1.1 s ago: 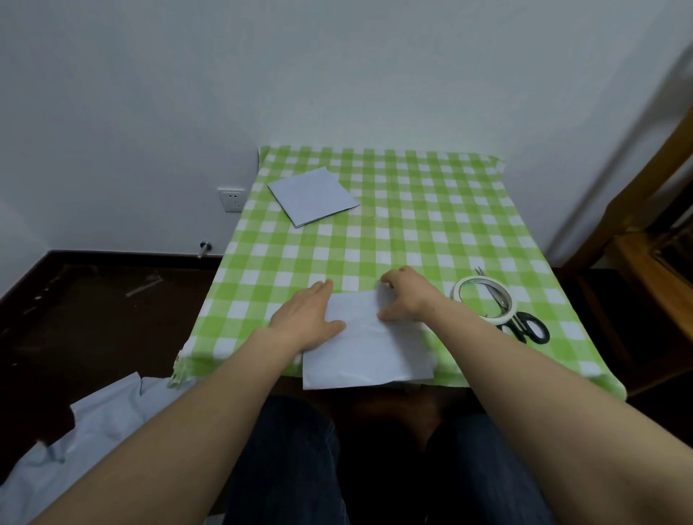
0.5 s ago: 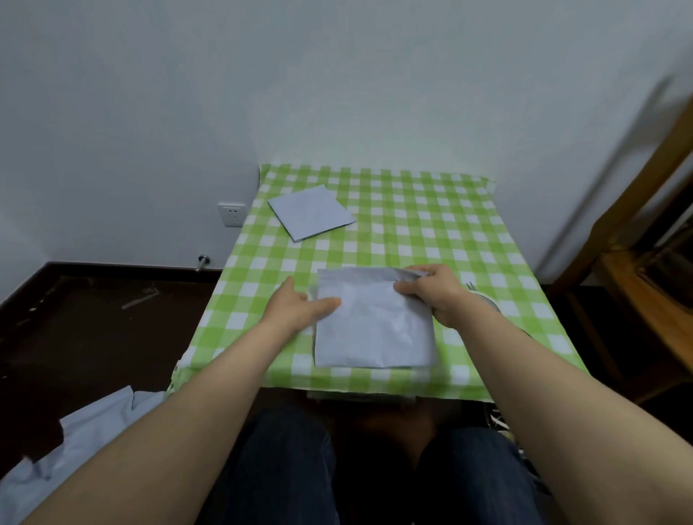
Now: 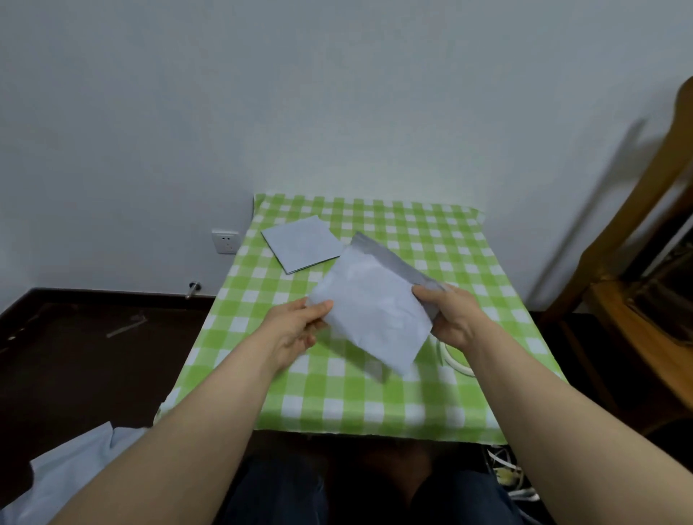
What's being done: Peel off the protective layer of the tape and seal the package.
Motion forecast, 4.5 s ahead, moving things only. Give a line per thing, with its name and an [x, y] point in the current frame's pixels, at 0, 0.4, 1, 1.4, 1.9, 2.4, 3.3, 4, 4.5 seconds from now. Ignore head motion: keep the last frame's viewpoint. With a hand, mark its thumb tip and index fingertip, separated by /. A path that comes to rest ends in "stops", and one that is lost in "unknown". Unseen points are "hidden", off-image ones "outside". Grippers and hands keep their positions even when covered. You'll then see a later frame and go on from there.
creased white paper package: [375, 303] [370, 296] [383, 243] [384, 242] [386, 226] stops
flat white folded paper package: [302, 242] [302, 242] [307, 238] [319, 231] stops
white tape roll: [468, 352] [468, 352] [468, 352] [468, 352] [468, 352] [466, 350] [444, 304] [431, 243] [436, 243]
black-handled scissors: [494, 361] [494, 361] [494, 361] [494, 361] [494, 361] [494, 361] [501, 365] [487, 259] [469, 251]
left hand: [332, 306]/[325, 303] [331, 256]/[334, 258] [319, 263]/[317, 238] [304, 239]/[320, 230] [338, 250]/[346, 225] [475, 336]/[468, 303] [434, 292]/[428, 297] [421, 242]/[414, 240] [424, 229]/[423, 239]
right hand: [408, 295]/[410, 284] [384, 281]/[384, 277] [400, 230]/[407, 229] [367, 262]/[358, 238] [395, 243]/[377, 233] [501, 326]/[493, 324] [525, 388]/[529, 373] [507, 264]/[498, 262] [489, 256]/[482, 254]

